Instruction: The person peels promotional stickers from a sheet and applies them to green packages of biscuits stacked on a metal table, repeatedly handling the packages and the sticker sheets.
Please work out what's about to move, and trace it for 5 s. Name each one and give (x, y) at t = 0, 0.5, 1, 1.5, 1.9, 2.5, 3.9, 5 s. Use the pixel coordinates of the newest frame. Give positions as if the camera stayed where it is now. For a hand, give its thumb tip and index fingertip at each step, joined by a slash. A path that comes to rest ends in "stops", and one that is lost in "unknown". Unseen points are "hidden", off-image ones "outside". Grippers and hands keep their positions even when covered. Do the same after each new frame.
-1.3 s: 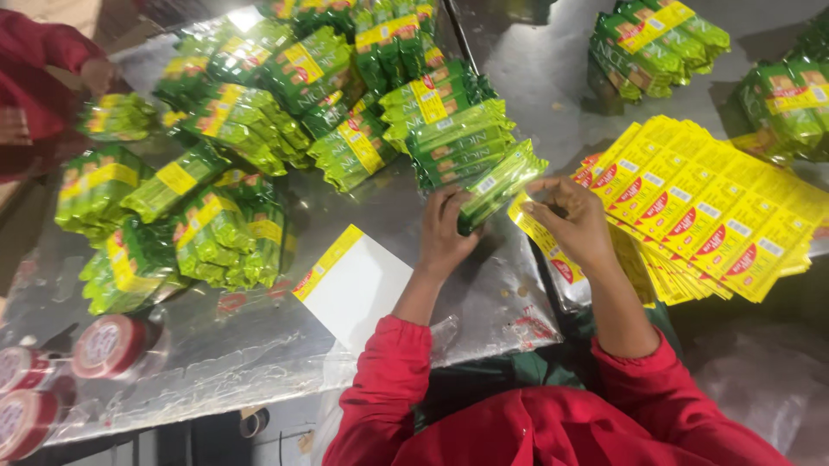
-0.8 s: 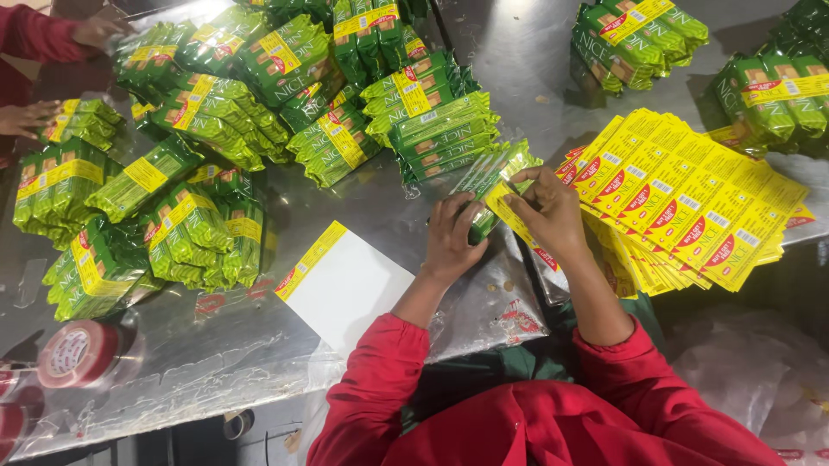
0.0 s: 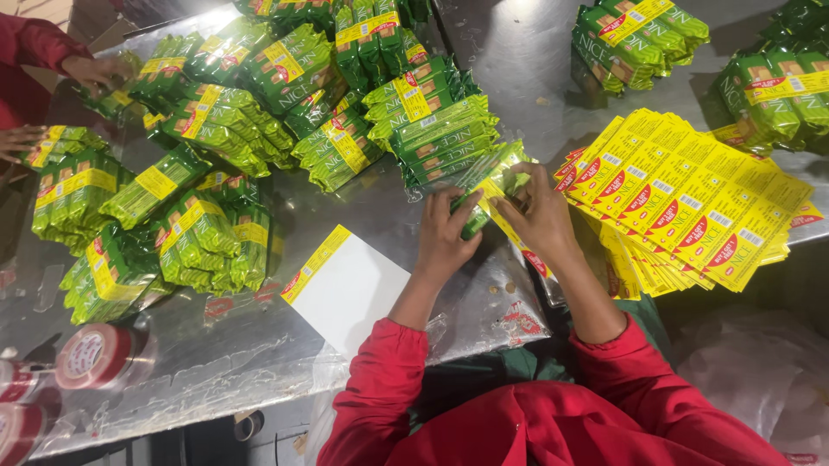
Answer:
bundle of green biscuit packs: (490, 185) (471, 167) (445, 221) (388, 245) (247, 252) (207, 205) stops
yellow promotional sticker: (513, 228) (484, 212) (447, 235) (397, 266) (257, 258) (215, 202) stops
white sticker backing sheet: (347, 287) (347, 287) (347, 287) (347, 287) (347, 287) (348, 296) (390, 381) (433, 436)
yellow promotional sticker: (315, 264) (315, 264) (315, 264) (315, 264) (315, 264) (307, 266) (375, 347) (421, 370)
left hand: (479, 233)/(480, 192) (455, 212)/(449, 145) (449, 259)/(408, 220) (413, 283)/(362, 256) (275, 275)/(249, 267) (318, 294)/(313, 295) (344, 380)/(342, 368) (430, 390)/(421, 374)
right hand: (496, 202)/(519, 172) (487, 211)/(491, 186) (469, 223)/(481, 205) (410, 283)/(434, 213) (404, 304)/(398, 282) (397, 354)/(373, 308) (406, 447)/(391, 449) (437, 373)/(428, 358)

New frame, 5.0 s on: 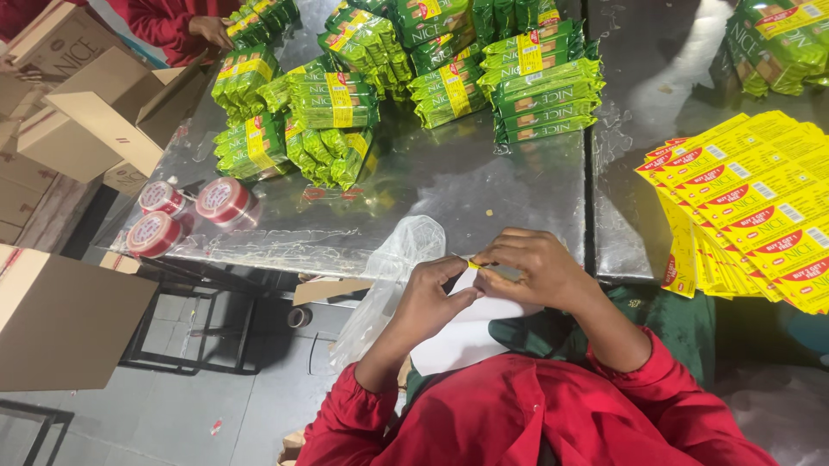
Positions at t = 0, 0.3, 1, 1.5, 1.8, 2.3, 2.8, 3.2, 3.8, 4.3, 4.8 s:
white sticker backing sheet: (466, 321) (471, 320) (470, 294) (396, 234) (390, 215) stops
yellow promotional sticker: (474, 264) (476, 268) (515, 217) (621, 133) (502, 158) (529, 195) (573, 182) (591, 189) (567, 202) (562, 196) (552, 181)
bundle of green biscuit packs: (548, 101) (548, 101) (548, 101) (548, 101) (548, 101) (548, 101) (548, 101) (559, 93) (547, 156) (549, 156) (551, 143)
left hand: (474, 294)/(469, 278) (481, 298)/(468, 278) (466, 266)/(463, 252) (374, 209)/(339, 183) (468, 175)/(474, 174) (519, 169)/(520, 169) (535, 129)/(534, 110) (532, 116)/(540, 75) (525, 201)/(525, 169) (531, 200)/(533, 172) (523, 186)/(530, 135)
right hand: (486, 276)/(482, 261) (489, 275)/(484, 262) (526, 216)/(528, 216) (650, 152)/(634, 129) (546, 199)/(536, 189) (562, 188)/(566, 167) (593, 161)/(590, 154) (585, 160)/(583, 164) (560, 178)/(564, 194) (554, 174)/(563, 187) (547, 187)/(562, 172)

